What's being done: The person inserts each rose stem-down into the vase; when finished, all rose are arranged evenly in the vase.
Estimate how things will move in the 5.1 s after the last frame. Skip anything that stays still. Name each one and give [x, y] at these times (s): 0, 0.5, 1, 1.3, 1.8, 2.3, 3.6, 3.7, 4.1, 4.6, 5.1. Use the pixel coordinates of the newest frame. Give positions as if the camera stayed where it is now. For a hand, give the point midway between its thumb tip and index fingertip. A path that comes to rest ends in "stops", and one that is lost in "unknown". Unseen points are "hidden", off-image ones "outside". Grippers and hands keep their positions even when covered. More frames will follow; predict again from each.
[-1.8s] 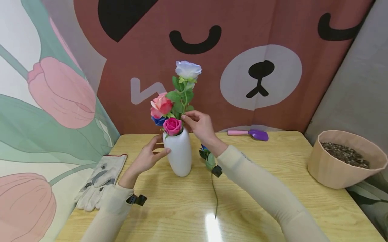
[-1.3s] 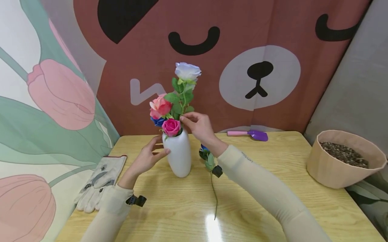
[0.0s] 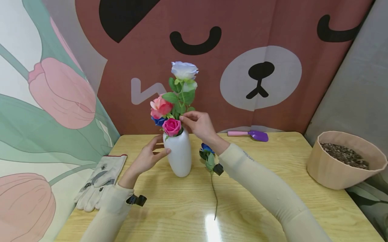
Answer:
right hand: [181, 118] [181, 118] [182, 114] [181, 115] [180, 116] [182, 115] [181, 115] [182, 116] [190, 118] [202, 131] [209, 144]

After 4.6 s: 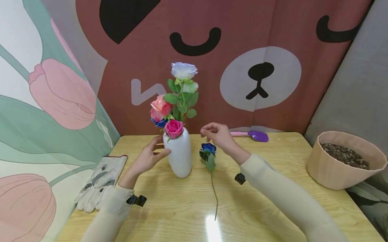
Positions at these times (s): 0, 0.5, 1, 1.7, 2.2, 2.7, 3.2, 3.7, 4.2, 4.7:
dark blue rose: [209, 151] [209, 151] [209, 151] [208, 152] [209, 149] [209, 148] [208, 140] [213, 127] [224, 108] [240, 90]
right hand: [203, 131] [209, 144] [215, 158] [214, 171] [215, 171] [215, 169] [215, 165] [215, 153] [219, 135] [222, 115]

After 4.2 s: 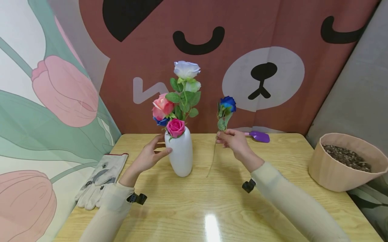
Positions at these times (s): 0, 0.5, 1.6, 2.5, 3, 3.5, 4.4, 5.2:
dark blue rose: [227, 108] [243, 89] [258, 84] [236, 83] [231, 85] [231, 83] stops
right hand: [221, 135] [224, 115] [226, 103] [207, 106] [205, 108] [205, 109] [202, 109] [198, 111]

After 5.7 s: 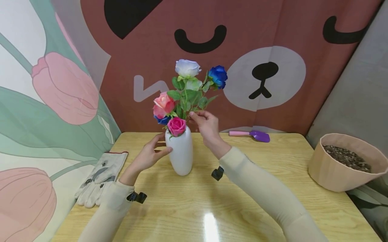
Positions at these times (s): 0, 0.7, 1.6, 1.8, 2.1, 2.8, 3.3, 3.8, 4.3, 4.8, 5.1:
dark blue rose: [216, 79] [210, 78] [207, 80] [206, 81] [212, 85] [199, 81] [203, 83] [200, 82] [193, 86] [194, 87] [193, 91]
right hand: [193, 113] [193, 112] [190, 113] [189, 115] [193, 117] [188, 117] [191, 117] [189, 117] [187, 122] [189, 121] [190, 124]

